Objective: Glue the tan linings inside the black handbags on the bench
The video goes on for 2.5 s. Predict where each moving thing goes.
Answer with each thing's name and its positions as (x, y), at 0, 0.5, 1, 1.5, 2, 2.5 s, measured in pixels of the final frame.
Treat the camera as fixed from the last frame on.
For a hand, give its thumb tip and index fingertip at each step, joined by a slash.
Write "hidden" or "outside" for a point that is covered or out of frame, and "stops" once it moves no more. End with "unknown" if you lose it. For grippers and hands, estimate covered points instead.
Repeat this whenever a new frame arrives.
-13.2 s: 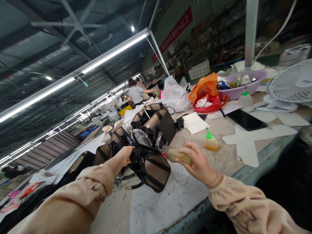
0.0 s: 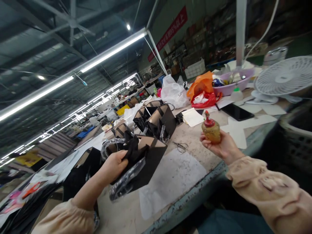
black handbag with tan lining: (139, 162) (164, 207) (168, 219) (170, 212) (175, 212) (170, 211)
glue bottle with red nozzle: (211, 131) (223, 168) (252, 230) outside outside outside
left hand: (128, 162)/(132, 163) outside outside outside outside outside
right hand: (212, 130)/(205, 128) (223, 155)/(218, 157) (253, 214)/(248, 204) outside outside outside

